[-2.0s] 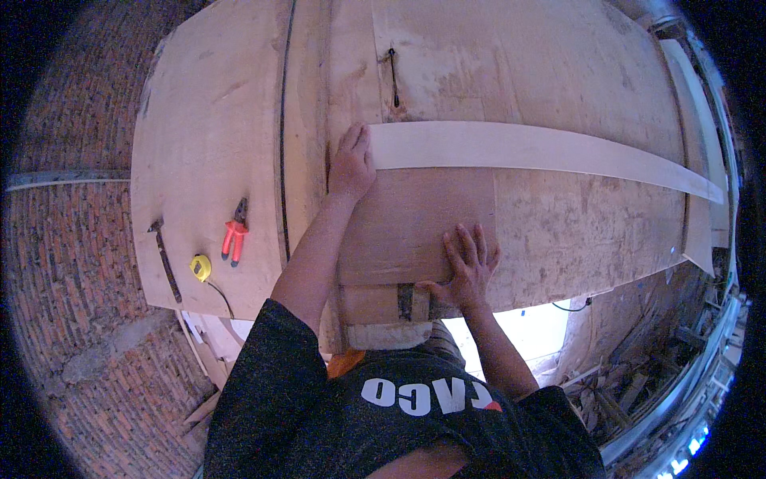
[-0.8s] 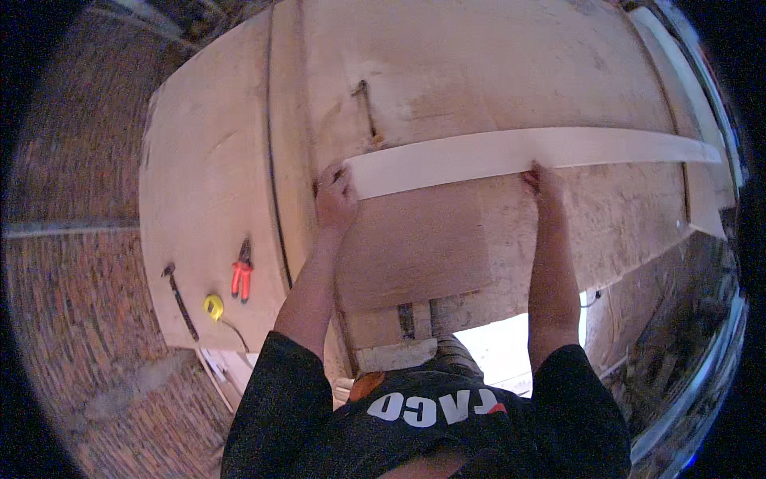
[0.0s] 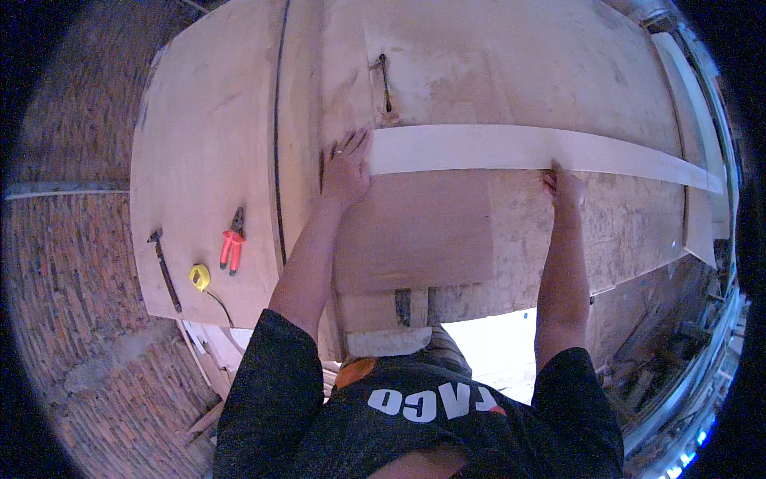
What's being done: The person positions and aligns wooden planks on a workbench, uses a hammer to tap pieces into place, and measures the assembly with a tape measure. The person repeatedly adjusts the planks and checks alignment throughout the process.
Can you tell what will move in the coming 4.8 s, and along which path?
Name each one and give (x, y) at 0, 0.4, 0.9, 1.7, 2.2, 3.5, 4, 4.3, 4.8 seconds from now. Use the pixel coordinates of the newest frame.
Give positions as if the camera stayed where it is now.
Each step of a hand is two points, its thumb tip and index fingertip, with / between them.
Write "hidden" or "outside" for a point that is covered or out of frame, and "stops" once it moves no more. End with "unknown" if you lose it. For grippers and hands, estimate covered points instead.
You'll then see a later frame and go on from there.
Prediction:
long pale plywood strip: (539, 147) (532, 146) (533, 145) (531, 128) (530, 123) (526, 113) (528, 108) (529, 106) (529, 100)
rectangular brown plywood board: (414, 231) (414, 231) (414, 230) (412, 212) (410, 206) (408, 194) (408, 187) (407, 184) (406, 176)
left hand: (362, 163)/(367, 132) (366, 158)/(367, 133) (368, 156)/(367, 133) (365, 135)/(364, 115) (363, 132)/(364, 111) (363, 121)/(363, 101) (364, 114)/(364, 93) (363, 111)/(364, 92) (363, 105)/(363, 87)
right hand: (547, 164)/(549, 169) (435, 281)/(456, 235) (431, 287)/(451, 239) (427, 266)/(447, 218) (405, 271)/(420, 224) (394, 252)/(408, 210) (393, 246)/(407, 203) (393, 242)/(407, 198) (392, 235)/(405, 192)

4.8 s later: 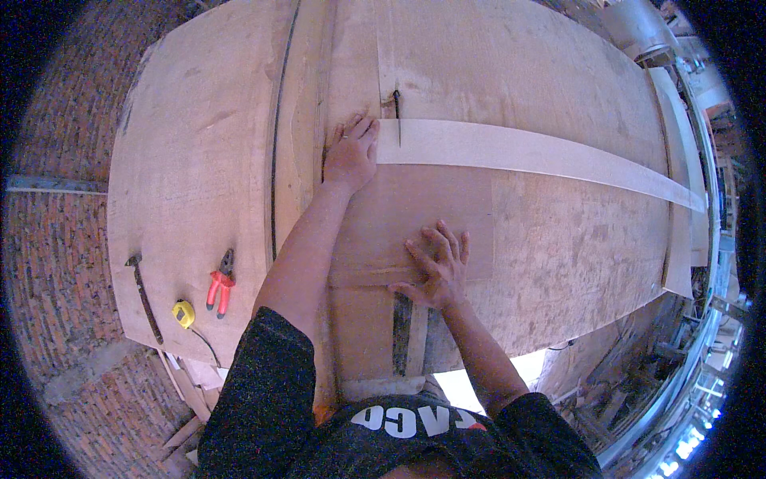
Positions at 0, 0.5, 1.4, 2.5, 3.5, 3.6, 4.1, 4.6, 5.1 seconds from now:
long pale plywood strip: (539, 152) (539, 147) (539, 142) (569, 147) stops
rectangular brown plywood board: (410, 225) (411, 218) (409, 210) (419, 211) (424, 256) stops
black power plug with cord: (570, 344) (570, 344) (570, 344) (570, 344) (570, 339) (566, 339) (521, 368) hidden hidden
left hand: (373, 143)/(375, 122) (372, 137)/(375, 116) (373, 130)/(374, 111) (354, 147)/(348, 130) (312, 323)/(298, 305) (311, 334)/(301, 320) (331, 347)/(320, 335) (387, 385)/(386, 383) (492, 371)/(488, 369)
right hand: (394, 288)/(410, 245) (394, 281)/(410, 237) (394, 273)/(412, 229) (450, 225)/(471, 208) (566, 338)/(571, 336) (561, 341)/(566, 337) (516, 378)/(520, 379) (469, 410)/(470, 419) (502, 392)/(501, 393)

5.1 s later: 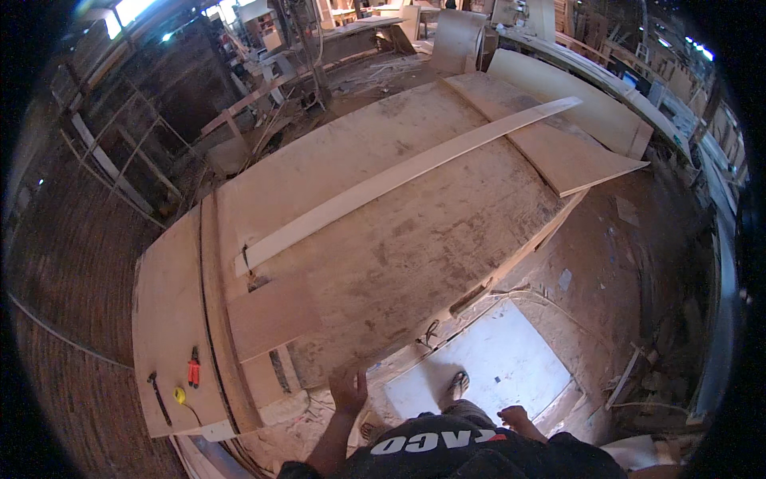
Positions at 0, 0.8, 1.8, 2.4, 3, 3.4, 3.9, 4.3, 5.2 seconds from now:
long pale plywood strip: (393, 177) (427, 163) (444, 163) (502, 207) (518, 206) (525, 187) (530, 180) (528, 180) (536, 189)
triangular plywood sheet: (548, 141) (548, 141) (548, 141) (548, 141) (548, 141) (573, 155) (575, 151) (573, 143) (571, 129)
left hand: (363, 372)/(358, 372) (382, 218)/(361, 197) (389, 200)/(382, 174) (483, 287)/(463, 252) (513, 288)/(491, 256) (526, 258)/(507, 226) (536, 241)/(515, 214) (534, 239)/(514, 210) (545, 251)/(522, 227)
right hand: (497, 413)/(500, 416) (538, 427)/(538, 427) (545, 405)/(547, 409) (562, 279)/(563, 274) (560, 242)/(564, 238) (551, 206)/(561, 188) (550, 208)/(554, 192) (554, 200)/(556, 187) (553, 199)/(547, 202)

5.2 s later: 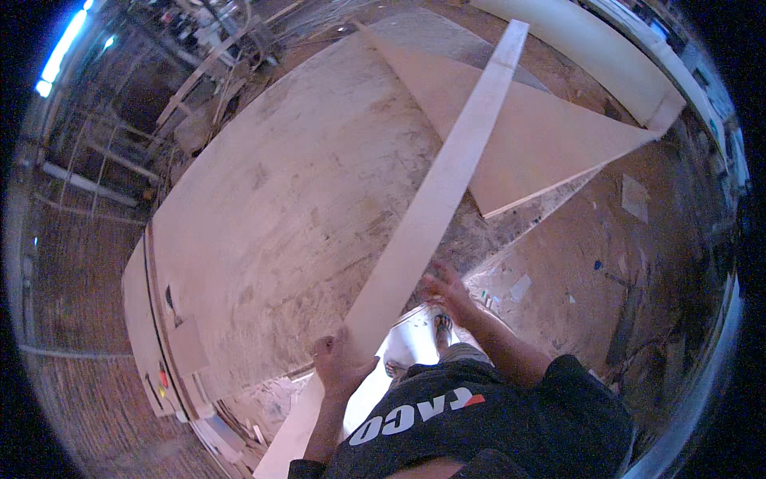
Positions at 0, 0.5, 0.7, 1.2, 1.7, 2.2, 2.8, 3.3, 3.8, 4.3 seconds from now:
long pale plywood strip: (409, 251) (424, 295) (426, 298) (396, 269) (379, 240) (479, 168) (529, 202) (446, 76) stops
thin dark stick: hidden (427, 214) (427, 214) (427, 214) (427, 214) (427, 214) (427, 214) (427, 214) (447, 204) (480, 167)
left hand: (374, 361)/(345, 329) (338, 406)/(302, 397) (354, 431)/(331, 424) (349, 412)/(340, 418) (348, 356)/(350, 354) (338, 401)/(331, 394) (377, 411)/(370, 409) (372, 404)/(366, 403) (355, 414)/(354, 414) (358, 401)/(356, 401)
right hand: (430, 275)/(432, 267) (431, 305)/(428, 295) (436, 305)/(432, 295) (405, 262)/(402, 259) (366, 386)/(365, 381) (460, 286)/(457, 287) (576, 335)/(579, 336) (457, 245)/(462, 237) (452, 217)/(459, 210) (424, 276)/(418, 270)

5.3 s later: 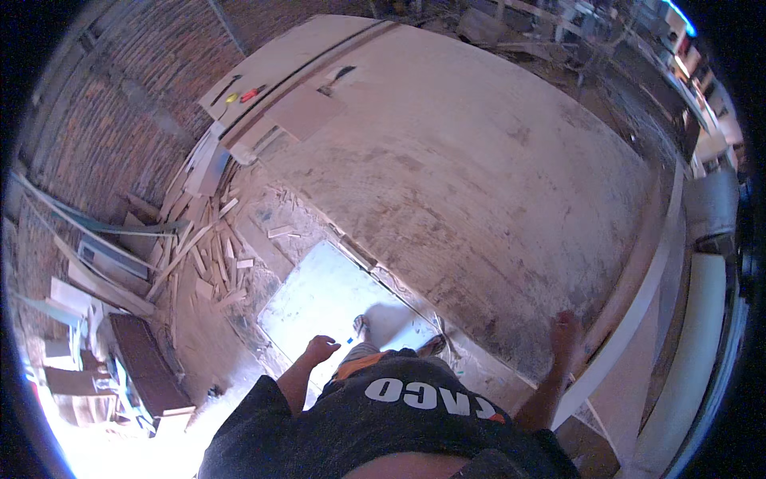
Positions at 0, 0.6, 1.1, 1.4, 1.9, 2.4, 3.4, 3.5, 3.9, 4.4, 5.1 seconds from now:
rectangular brown plywood board: (302, 114) (302, 114) (302, 114) (302, 114) (302, 114) (302, 114) (309, 121) (316, 125) (318, 134) stops
T-shaped wooden saw fence: (293, 86) (293, 86) (293, 86) (293, 86) (293, 86) (293, 86) (293, 86) (293, 86) (293, 86) (294, 102) (300, 98)
small pale plywood offcut: hidden (328, 76) (328, 76) (328, 76) (351, 77) (249, 115) hidden hidden hidden hidden hidden
left hand: (341, 347)/(333, 344) (269, 346)/(271, 354) (272, 344)/(270, 340) (242, 305)/(245, 307) (217, 285)/(219, 291) (219, 252)/(222, 257) (216, 162)/(220, 167) (214, 154)/(218, 160) (226, 133)/(226, 141) (235, 135)/(237, 143) (235, 128)/(239, 136)
right hand: (551, 321)/(559, 315) (336, 290)/(343, 281) (311, 202)/(316, 197) (335, 103)/(341, 93) (344, 94)/(350, 80) (248, 121)/(259, 114) (313, 122)/(328, 115) (321, 119)/(335, 111) (324, 126)/(339, 118) (282, 190)/(285, 206) (283, 176)/(290, 193)

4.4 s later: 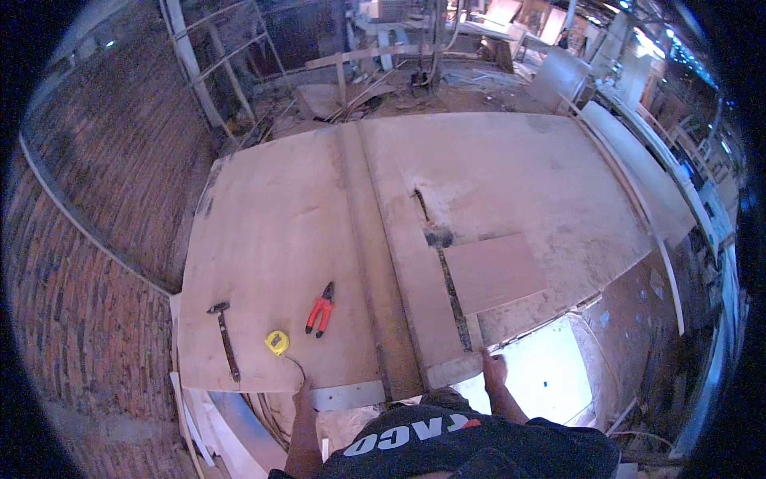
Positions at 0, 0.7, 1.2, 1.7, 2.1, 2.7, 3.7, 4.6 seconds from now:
T-shaped wooden saw fence: (381, 269) (383, 261) (388, 267) (452, 268) (538, 253) (592, 218) (569, 223) (569, 223)
dark-handled hammer: (226, 341) (226, 341) (226, 341) (226, 341) (226, 341) (226, 341) (222, 334) (438, 284)
left hand: (309, 378)/(313, 385) (311, 370)/(314, 374) (309, 388)/(308, 386) (382, 390)/(369, 385) (484, 349)/(474, 352) (510, 356)/(499, 363) (234, 358)/(227, 362) (431, 321)/(429, 319)
right hand: (483, 351)/(491, 360) (475, 341)/(490, 346) (499, 338)/(497, 340) (550, 330)/(546, 329) (607, 327)/(600, 331) (654, 308)/(656, 308) (574, 351)/(581, 335) (590, 369)/(591, 368)

